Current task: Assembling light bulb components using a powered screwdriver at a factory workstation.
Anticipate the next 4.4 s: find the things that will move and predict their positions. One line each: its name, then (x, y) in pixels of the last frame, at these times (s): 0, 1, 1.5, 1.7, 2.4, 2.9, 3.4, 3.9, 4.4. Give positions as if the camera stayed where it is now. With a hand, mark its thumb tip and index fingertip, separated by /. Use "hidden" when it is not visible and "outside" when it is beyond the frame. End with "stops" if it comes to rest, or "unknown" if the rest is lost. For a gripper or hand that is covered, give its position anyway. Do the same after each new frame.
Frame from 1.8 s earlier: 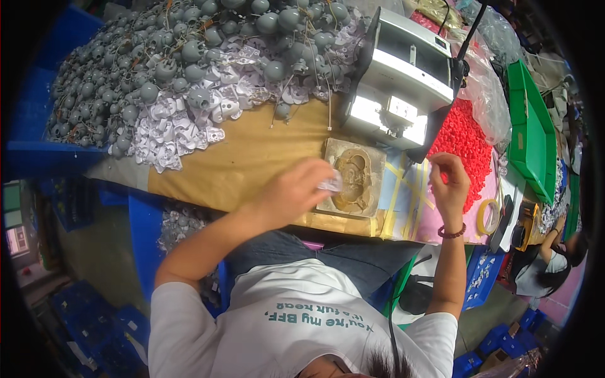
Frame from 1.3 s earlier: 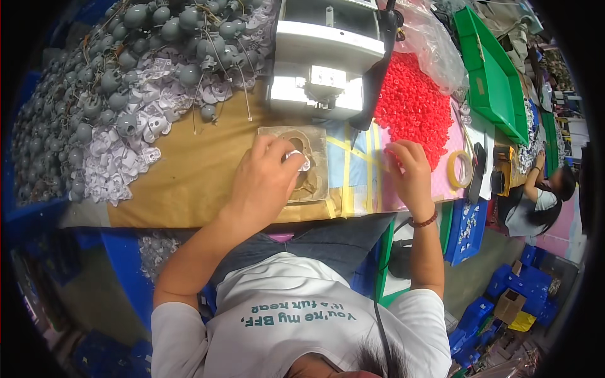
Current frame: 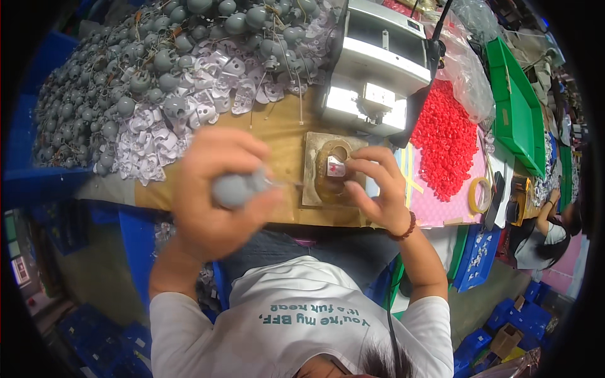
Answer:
gray bulb assembly with wires: (232, 190) (313, 194) (311, 191) (312, 188) (310, 177) (308, 157) (303, 161) (304, 176) (301, 175)
left hand: (283, 192)/(258, 157) (324, 197)/(321, 175) (313, 190)/(320, 170) (315, 190)/(322, 170) (326, 176)/(325, 165) (321, 159)/(321, 146) (315, 162)/(318, 148) (309, 172)/(318, 160) (310, 178)/(326, 161)
right hand: (345, 188)/(349, 165) (347, 184)/(341, 169) (347, 187)/(341, 171) (347, 186)/(342, 173) (352, 174)/(348, 165) (351, 184)/(342, 168) (350, 183)/(339, 167) (349, 190)/(345, 180) (350, 190)/(348, 182)

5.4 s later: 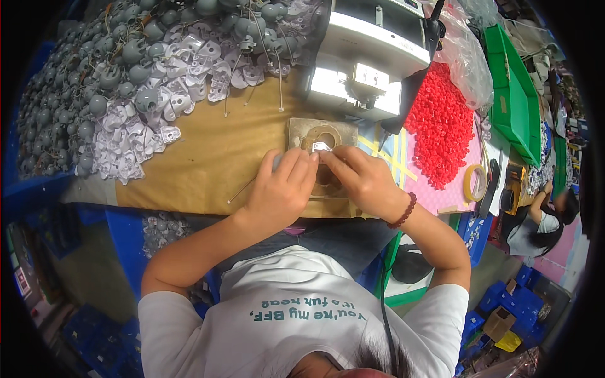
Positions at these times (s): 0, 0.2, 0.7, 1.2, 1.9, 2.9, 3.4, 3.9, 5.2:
white plastic shell: (320, 148) (321, 150) (321, 152) (325, 148) (325, 153) (330, 155) (332, 156) hidden hidden
gray bulb assembly with wires: (278, 163) (278, 161) (278, 157) (278, 152) (281, 151) (306, 149) (306, 150) hidden (304, 151)
black powered screwdriver: (414, 80) (414, 80) (414, 80) (414, 80) (414, 80) (414, 80) (420, 85) (471, 46) (441, 153)
left hand: (301, 183)/(312, 157) (292, 178)/(309, 158) (291, 162)/(306, 145) (303, 176)/(320, 155) (304, 172)/(318, 154) (319, 161)/(324, 140) (322, 159)/(326, 141) (326, 158)/(327, 140) (321, 159)/(322, 144)
right hand: (337, 176)/(327, 155) (338, 179)/(327, 158) (339, 184)/(341, 175) (350, 177)/(337, 159) (368, 158)/(381, 141) (331, 152)/(339, 129) (409, 86)/(426, 75) (412, 32)/outside (337, 142)/(340, 126)

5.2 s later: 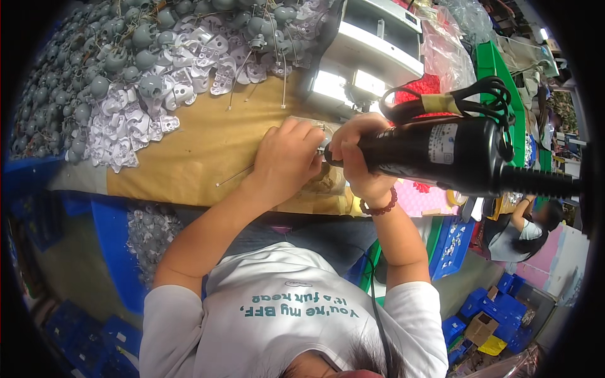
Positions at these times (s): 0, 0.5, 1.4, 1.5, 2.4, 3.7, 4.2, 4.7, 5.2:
white plastic shell: hidden hidden hidden hidden (274, 146) (321, 158) (322, 154) (318, 155) (317, 152)
gray bulb assembly with wires: (301, 148) (297, 149) (302, 155) (300, 155) (257, 197) (301, 154) (302, 152) (299, 151) hidden
black powered screwdriver: (430, 153) (425, 128) (412, 98) (412, 98) (408, 96) (471, 156) (445, 143) (433, 152) (431, 155)
left hand: (315, 157)/(318, 142) (314, 157)/(318, 134) (314, 163)/(319, 148) (313, 164)/(318, 148) (257, 146)/(289, 153) (315, 161)/(319, 139) (315, 163)/(325, 138) (314, 162)/(320, 140) (314, 162)/(315, 139)
right hand: (335, 140)/(340, 125) (338, 135)/(361, 107) (339, 153)/(346, 132) (325, 152)/(328, 137) (409, 109)/(412, 97) (432, 142)/(472, 101) (489, 179)/(458, 86) (493, 222)/(455, 74) (482, 231)/(451, 75)

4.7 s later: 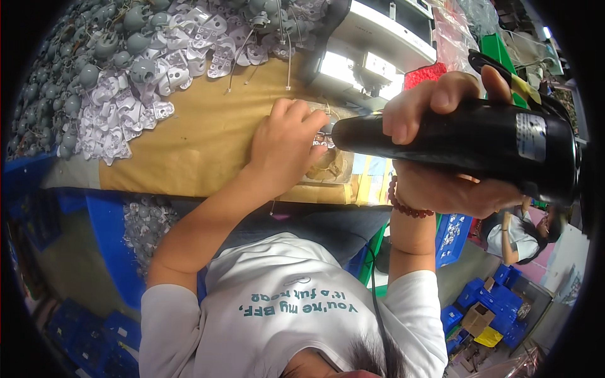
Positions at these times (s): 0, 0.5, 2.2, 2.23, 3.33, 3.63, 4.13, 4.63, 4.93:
gray bulb assembly with wires: (302, 137) hidden (288, 148) (288, 149) hidden hidden (307, 137) stops
black powered screwdriver: (458, 140) (456, 143) (437, 135) (436, 136) (438, 129) (437, 132) (462, 140) (443, 134) (437, 139)
left hand: (318, 149)/(325, 125) (318, 148)/(320, 123) (295, 147)/(299, 139) (295, 145)/(298, 138) (305, 136)/(309, 129) (304, 141)/(316, 123) (319, 147)/(328, 122) stops
right hand: (516, 217)/(483, 59) (505, 226)/(478, 59) (468, 184)/(426, 53) (468, 184)/(426, 54) (469, 173)/(425, 49) (451, 185)/(395, 41) (520, 215)/(503, 74) (506, 201)/(470, 68) (493, 220)/(458, 71)

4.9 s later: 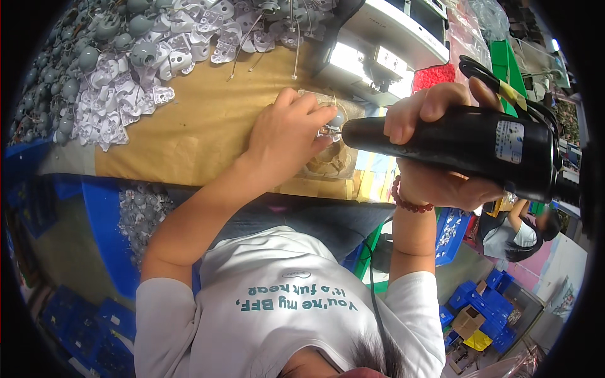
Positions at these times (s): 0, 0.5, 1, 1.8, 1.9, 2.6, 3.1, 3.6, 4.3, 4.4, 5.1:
white plastic shell: (330, 133) (331, 133) (332, 134) (332, 138) (334, 140) (337, 136) (291, 102) (319, 144) (341, 168) (339, 167) (327, 135)
gray bulb assembly with wires: (312, 130) (312, 131) (314, 131) (316, 130) (316, 131) (298, 149) (281, 165) (302, 201) (315, 206) (314, 204) (312, 188)
black powered screwdriver: (454, 142) (458, 148) (449, 138) (410, 150) (410, 147) (451, 155) (442, 103) (430, 86) stops
small red plastic insert: hidden hidden hidden hidden hidden hidden (295, 108) (322, 142) (348, 175) (347, 173) (338, 146)
left hand: (323, 141)/(334, 115) (324, 142)/(337, 114) (321, 134)/(333, 113) (321, 136)/(333, 111) (323, 142)/(334, 112) (323, 142)/(344, 109) (287, 111)/(309, 95) (291, 125)/(330, 142) (337, 180)/(346, 140) (338, 180)/(344, 139) (316, 134)/(334, 126)
right hand: (501, 229)/(479, 75) (496, 242)/(476, 87) (516, 264)/(487, 89) (448, 186)/(443, 178) (436, 187)/(438, 180) (497, 225)/(442, 122) (482, 81)/(454, 75) (353, 161)/(356, 145) (363, 148)/(364, 139) (362, 146)/(363, 137) (330, 166)/(349, 134)

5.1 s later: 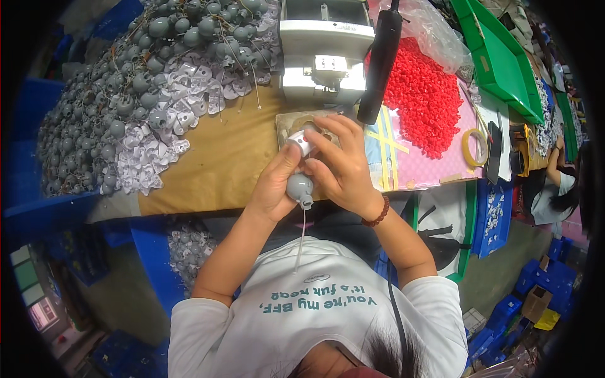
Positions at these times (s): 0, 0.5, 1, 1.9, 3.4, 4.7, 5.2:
white plastic shell: (301, 143) (294, 132) (286, 134) (304, 170) (299, 166) (302, 183) (300, 184)
gray bulb assembly with wires: (300, 187) (298, 177) (295, 178) (290, 176) (279, 195) (290, 175) (288, 177)
small red plastic insert: (311, 148) (301, 134) (293, 132) (309, 171) hidden hidden hidden
left hand: (290, 144)/(310, 134) (293, 142)/(288, 115) (287, 142)/(277, 114) (313, 181)/(291, 182) (303, 178)/(297, 138) (288, 188)/(288, 174) (293, 191)/(293, 179)
right hand: (309, 165)/(309, 134) (317, 170)/(313, 153) (323, 161)/(317, 154) (304, 188)/(306, 158) (312, 170)/(308, 155) (308, 189)/(302, 173) (307, 192)/(301, 176)

